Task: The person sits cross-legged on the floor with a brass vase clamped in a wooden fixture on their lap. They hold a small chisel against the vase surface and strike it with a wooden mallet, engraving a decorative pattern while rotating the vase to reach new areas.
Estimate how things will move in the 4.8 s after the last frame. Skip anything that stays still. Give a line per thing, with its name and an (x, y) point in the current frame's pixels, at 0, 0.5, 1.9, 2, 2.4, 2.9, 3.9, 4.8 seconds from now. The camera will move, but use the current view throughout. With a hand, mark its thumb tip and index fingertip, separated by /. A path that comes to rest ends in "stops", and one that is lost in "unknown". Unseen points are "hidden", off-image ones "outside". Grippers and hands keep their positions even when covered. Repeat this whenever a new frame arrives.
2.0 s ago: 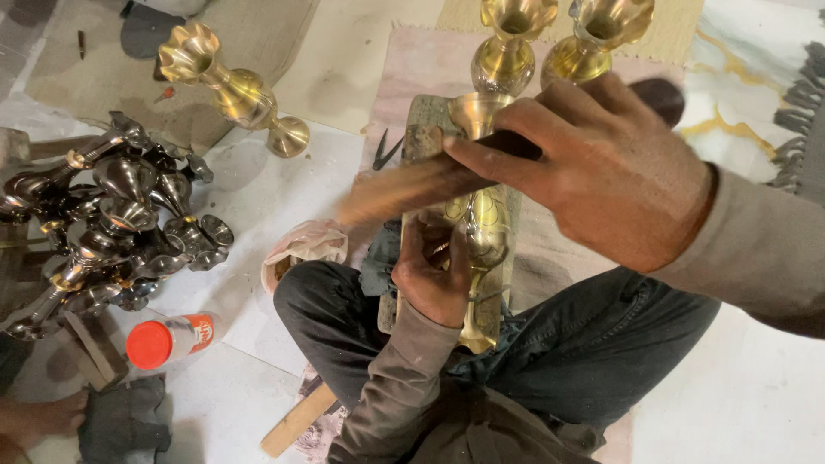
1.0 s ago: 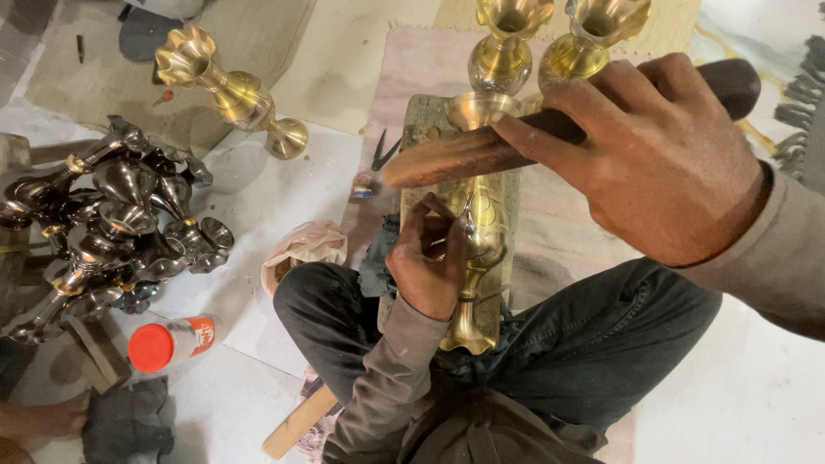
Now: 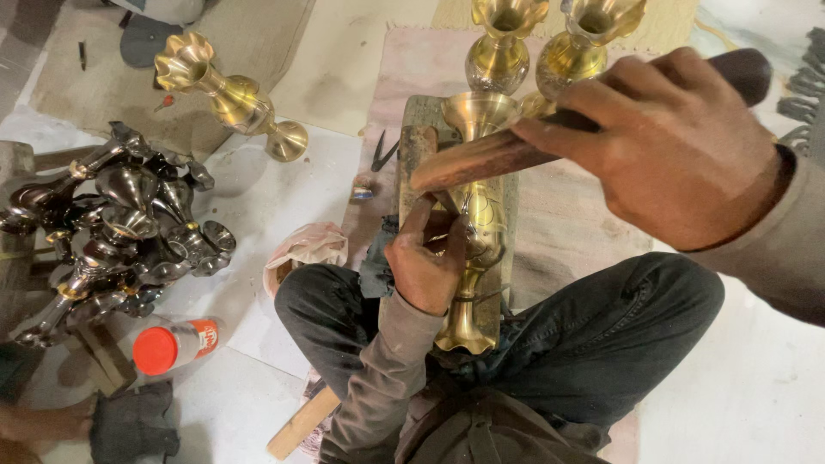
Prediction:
wooden mallet stick: (590, 124) (615, 126) (596, 131) (614, 145) (608, 140) (590, 140) (596, 142) (611, 151)
small metal chisel: (450, 206) (459, 196) (467, 192) (467, 194) (470, 196) (469, 193) (468, 195) (465, 202)
left hand: (461, 221)/(447, 195) (466, 214)/(453, 173) (469, 218)/(454, 169) (470, 217)/(458, 169) (470, 221)/(463, 175) (468, 220)/(463, 175) (469, 217)/(458, 176) (467, 225)/(457, 189)
right hand: (611, 154)/(533, 124) (641, 147)/(577, 115) (627, 156)/(591, 108) (642, 164)/(584, 129) (639, 159)/(586, 121) (614, 169)/(590, 113) (629, 157)/(580, 121) (642, 175)/(581, 136)

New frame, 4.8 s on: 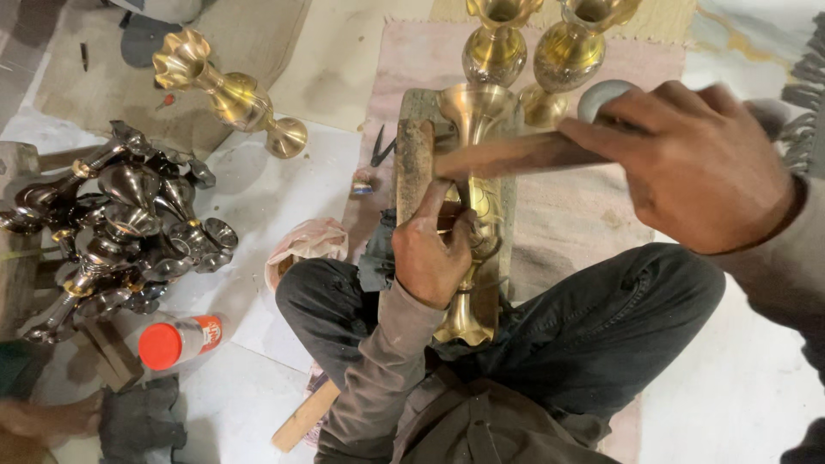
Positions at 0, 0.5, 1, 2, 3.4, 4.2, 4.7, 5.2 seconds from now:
wooden mallet stick: (608, 142) (600, 136) (574, 163) (620, 197) (581, 179) (548, 216) (559, 229) (600, 231)
small metal chisel: (463, 195) (463, 204) (462, 210) (458, 247) (444, 248) hidden hidden hidden
left hand: (464, 218)/(455, 182) (467, 226)/(457, 184) (463, 232)/(448, 190) (473, 246)/(463, 232) (459, 240)/(452, 220) (460, 259)/(460, 243) (469, 264)/(469, 236) (462, 258)/(469, 235)
right hand: (640, 165)/(578, 127) (631, 156)/(584, 118) (606, 179)/(558, 137) (619, 214)/(577, 187) (574, 206)/(515, 180) (547, 238)/(489, 215) (541, 261)/(489, 233) (556, 263)/(512, 223)

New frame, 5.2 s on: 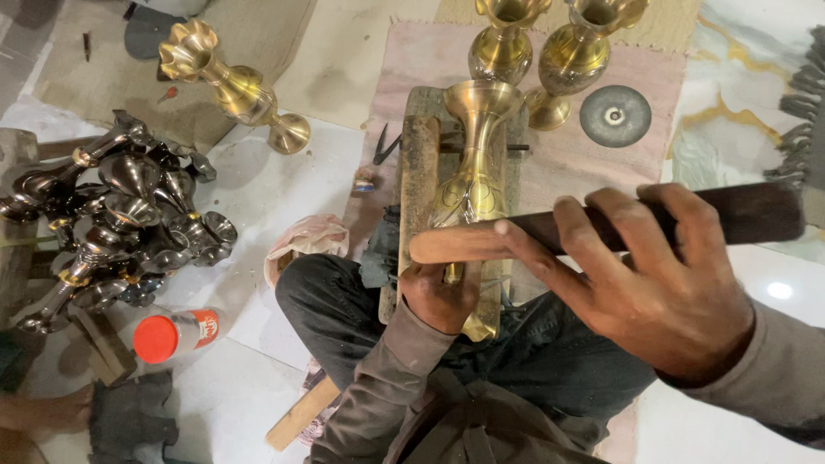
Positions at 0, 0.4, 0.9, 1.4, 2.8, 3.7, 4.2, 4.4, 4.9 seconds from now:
wooden mallet stick: (606, 228) (605, 235) (573, 223) (570, 218) (598, 202) (576, 239) (620, 229) (618, 233) (653, 265)
small metal chisel: hidden hidden (460, 209) (468, 210) (480, 219) (492, 217) (500, 218) (509, 224) (520, 238)
left hand: (464, 256)/(472, 232) (478, 263)/(475, 242) (451, 229)/(442, 196) (472, 227)/(476, 189) (471, 230)/(486, 204) (486, 226)/(504, 187) (489, 226)/(513, 196) (487, 231)/(527, 205) (499, 244)/(545, 230)
right hand: (561, 259)/(518, 219) (569, 258)/(530, 227) (592, 247)/(574, 203) (586, 248)/(573, 202) (624, 230)/(598, 180) (591, 274)/(583, 222) (606, 260)/(638, 208) (615, 264)/(641, 212) (600, 298)/(652, 262)

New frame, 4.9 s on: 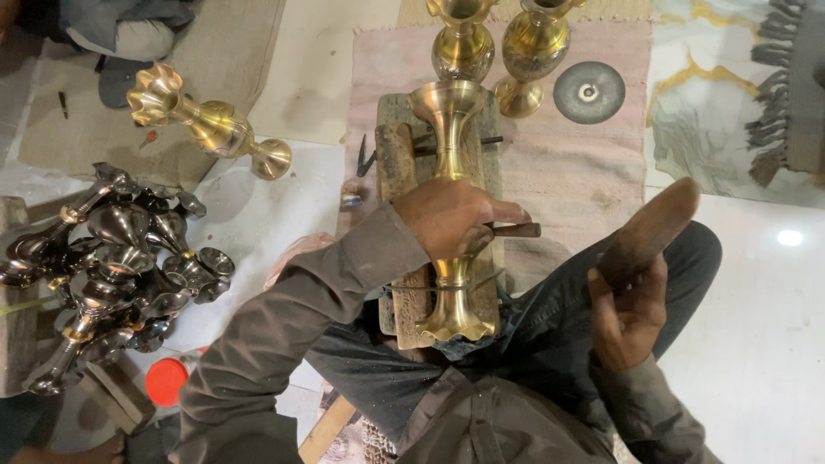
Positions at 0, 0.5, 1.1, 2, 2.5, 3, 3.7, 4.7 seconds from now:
wooden mallet stick: (644, 237) (615, 274) (531, 272) (485, 331) (454, 355) (481, 341) (470, 345) (481, 346)
small metal chisel: (508, 231) (512, 243) (419, 219) (411, 257) (398, 253) (400, 259) (414, 262) (415, 280)
left hand: (489, 239)/(531, 218) (485, 243)/(532, 233) (438, 219)/(436, 187) (423, 264)/(407, 247) (413, 259)/(398, 244) (411, 265)/(394, 246) (426, 268)/(417, 256) (426, 287)/(414, 265)
right hand: (598, 278)/(643, 235) (584, 301)/(621, 267) (523, 312)/(540, 269) (495, 336)/(495, 316) (496, 349)/(482, 324) (501, 343)/(493, 319) (501, 345)/(493, 324) (492, 358)/(493, 330)

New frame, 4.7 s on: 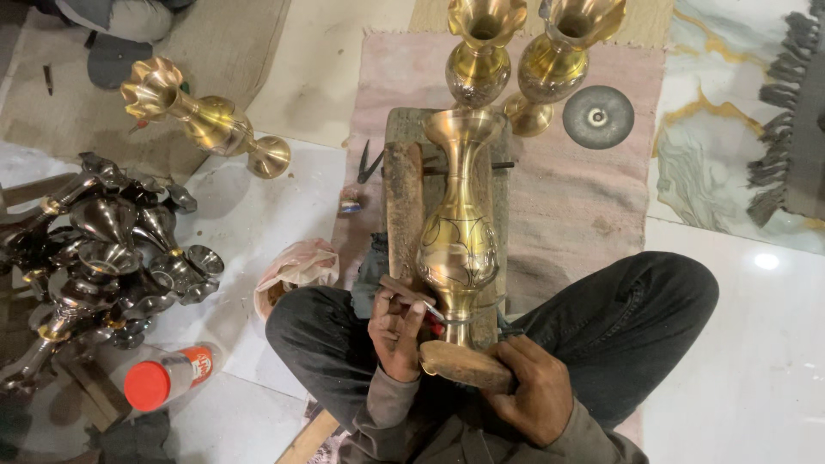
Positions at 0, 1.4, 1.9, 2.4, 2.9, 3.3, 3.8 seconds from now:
wooden mallet stick: (474, 369) (665, 235) (575, 229) (569, 231) (593, 159) (588, 158) (582, 183)
small metal chisel: (411, 296) (419, 202) (475, 173) (490, 181) (491, 178) (490, 180) (479, 168)
left hand: (423, 305)/(411, 280) (425, 215)/(419, 185) (470, 197)/(487, 153) (483, 206)/(513, 160) (483, 202)/(497, 148) (480, 203)/(501, 155) (469, 183)/(477, 133)
right hand: (485, 382)/(488, 354) (630, 270)/(636, 219) (581, 278)/(586, 221) (597, 263)/(576, 213) (601, 205)/(605, 150) (598, 205)/(598, 153) (609, 220)/(591, 166)

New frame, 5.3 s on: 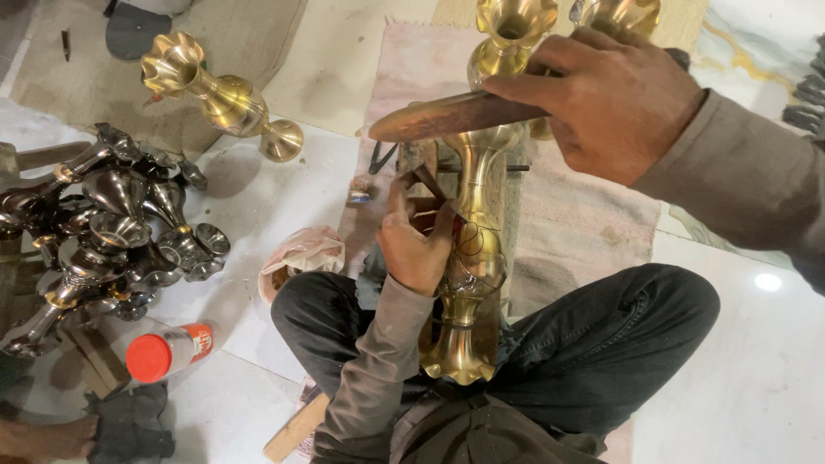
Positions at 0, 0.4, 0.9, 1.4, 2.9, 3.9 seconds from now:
wooden mallet stick: (528, 98) (533, 87) (509, 85) (527, 74) (539, 78) (573, 144)
small metal chisel: (436, 191) (432, 192) (432, 193) (437, 193) (456, 179) (473, 177)
left hand: (449, 206)/(424, 175) (450, 204)/(421, 180) (449, 206)/(420, 181) (450, 207)/(422, 174) (465, 195)/(450, 152) (484, 198)/(480, 149)
right hand: (562, 110)/(493, 79) (550, 96)/(478, 87) (530, 94)/(454, 81) (533, 109)/(477, 54) (584, 103)/(538, 47) (614, 175)/(584, 125)

